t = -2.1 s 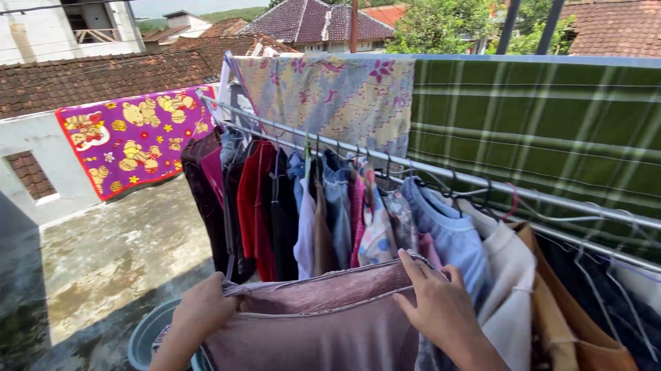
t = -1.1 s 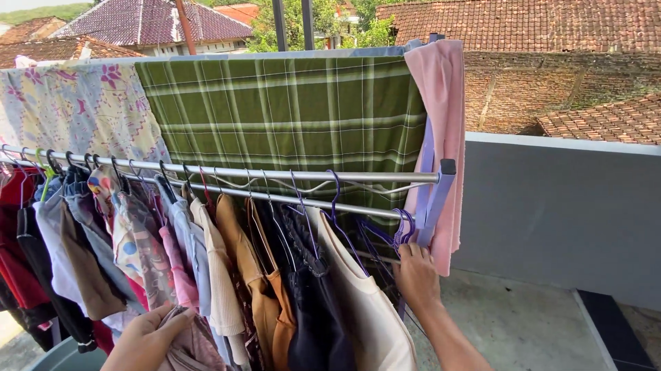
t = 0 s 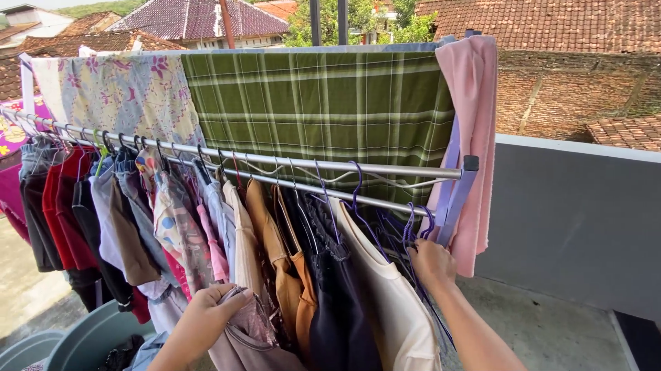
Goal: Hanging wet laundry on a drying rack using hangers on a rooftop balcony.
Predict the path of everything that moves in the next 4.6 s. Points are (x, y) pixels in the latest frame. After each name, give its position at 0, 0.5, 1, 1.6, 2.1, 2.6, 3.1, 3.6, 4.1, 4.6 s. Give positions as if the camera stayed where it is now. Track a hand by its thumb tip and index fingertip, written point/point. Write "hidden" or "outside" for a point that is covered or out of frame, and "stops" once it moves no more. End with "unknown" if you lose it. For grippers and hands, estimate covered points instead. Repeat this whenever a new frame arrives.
mauve top: (251, 340) (239, 346) (223, 363) outside outside outside outside outside (494, 356) (410, 324)
purple wire hanger: (429, 270) (448, 288) (359, 269) (191, 232) outside outside outside (552, 286) (536, 287) (399, 227)
cream shirt on hanger: (393, 299) (393, 299) (393, 299) (393, 299) (393, 299) (393, 299) (393, 299) (375, 286) (368, 365) (349, 332)
left hand: (253, 290)/(227, 313) (249, 287)/(219, 305) (216, 278)/(207, 296) (116, 280)/(93, 310) outside outside outside (354, 304)/(331, 334) (342, 296)/(334, 256) (335, 301)/(334, 265)
right hand: (411, 249)/(416, 250) (436, 248)/(435, 249) unknown

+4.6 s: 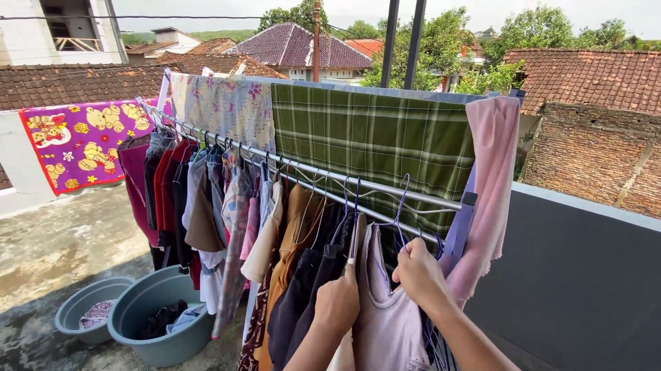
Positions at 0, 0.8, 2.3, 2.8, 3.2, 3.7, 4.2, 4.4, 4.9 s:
mauve top: (390, 314) hidden hidden hidden hidden hidden (413, 304) stops
purple wire hanger: (399, 235) hidden hidden hidden hidden hidden (390, 221) stops
black elastic-waist garment: hidden hidden (157, 331) (138, 310) (130, 285) (127, 255) (235, 273) (281, 273) (324, 301)
cream shirt on hanger: (346, 319) (380, 291) stops
left hand: (340, 291)/(347, 262) (111, 293)/(94, 269) (148, 345)/(139, 335) (139, 315)/(140, 315) unknown
right hand: (407, 253)/(402, 262) (211, 274)/(219, 252) (158, 354)/(159, 352) unknown

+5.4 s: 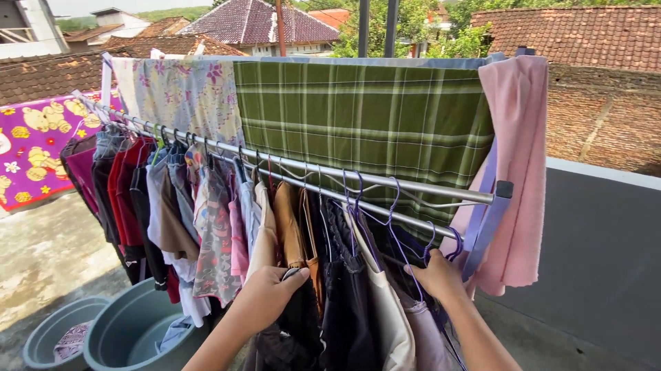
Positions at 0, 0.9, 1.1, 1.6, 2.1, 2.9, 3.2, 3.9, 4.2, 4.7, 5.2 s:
mauve top: (423, 330) (423, 330) (423, 330) hidden hidden hidden (428, 341) (382, 346) (396, 346) hidden hidden
black elastic-waist garment: (289, 330) (278, 338) (282, 358) outside outside outside outside (460, 350) (441, 340) hidden hidden
purple wire hanger: (432, 266) (426, 209) (424, 184) (211, 301) (214, 302) (507, 252) (488, 245) (448, 232) (421, 236) hidden hidden
cream shirt on hanger: (387, 314) (387, 314) (387, 314) (387, 314) hidden hidden (404, 370) (362, 358) (380, 282) stops
left hand: (308, 270)/(274, 290) (283, 268)/(286, 272) (290, 265)/(291, 282) (80, 342)/(120, 331) (45, 335)/(81, 313) (377, 261)/(365, 282) (428, 291)/(414, 274) (384, 287)/(393, 266) (404, 296)/(396, 257) (141, 273)/(119, 251) (37, 307)/(14, 302)

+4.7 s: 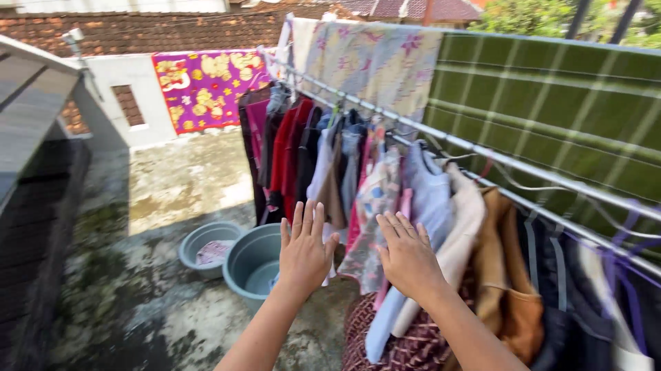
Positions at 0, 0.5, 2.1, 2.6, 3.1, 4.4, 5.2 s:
blue leaf-print cloth: (286, 279) (286, 279) (253, 243) (253, 209) (309, 238) outside outside
left hand: (339, 235)/(321, 208) (231, 227)/(216, 216) (243, 243)/(245, 240) (179, 219)/(190, 230) (270, 229)/(270, 227) outside/(375, 368) (345, 357)/(335, 368)
right hand: (381, 248)/(380, 219) (265, 240)/(265, 226) unknown

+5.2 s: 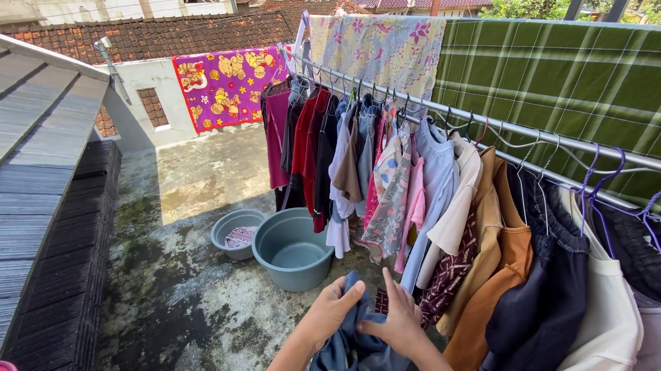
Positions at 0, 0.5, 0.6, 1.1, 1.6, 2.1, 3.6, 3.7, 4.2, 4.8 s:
blue leaf-print cloth: (356, 340) (342, 321) (355, 323) (355, 315) (367, 320) (375, 324) (376, 315) (393, 314) (383, 324) (361, 306)
left hand: (362, 284)/(355, 295) (260, 324)/(272, 317) (286, 312)/(298, 306) (314, 303)/(318, 295) (335, 335)/(331, 311) (332, 334)/(335, 329) (367, 350)/(373, 338) (368, 308)/(376, 294) (356, 313)/(364, 296) (287, 287)/(304, 286)
right hand: (364, 321)/(381, 283) (403, 276)/(394, 272) (409, 292)/(404, 274) (373, 281)/(361, 273) (400, 291)/(388, 293) (417, 298)/(405, 296) (397, 329)/(401, 325) (431, 299)/(429, 305) (415, 323)/(428, 284) (459, 275)/(461, 265)

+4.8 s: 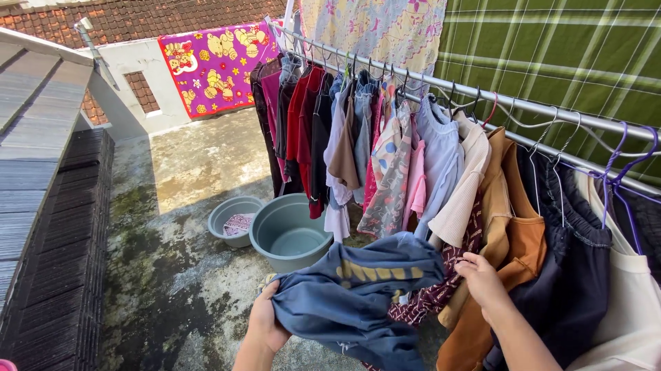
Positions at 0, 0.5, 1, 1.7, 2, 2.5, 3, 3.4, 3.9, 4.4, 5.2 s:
blue leaf-print cloth: (356, 299) (333, 309) (359, 314) (372, 303) (450, 300) (530, 329) (630, 365) (496, 332) (408, 342) (264, 349) (310, 330)
purple wire hanger: hidden hidden hidden hidden hidden outside outside outside (468, 281) (300, 279) (269, 301)
left hand: (279, 281)/(296, 279) (309, 239)/(311, 269) (259, 340)/(293, 317) (300, 238)/(321, 235) (432, 252)/(449, 245) (623, 319)/(654, 315) (638, 324)/outside (493, 273)/(469, 273) (440, 272)/(421, 262) (278, 253)/(255, 265) (255, 295)/(224, 313)
right hand: (458, 265)/(461, 254) (396, 277)/(396, 281) (464, 249)/(466, 263) (500, 259)/(497, 261) outside outside outside outside (464, 287)/(450, 272) (343, 362)/(326, 357) (346, 291)/(363, 272)

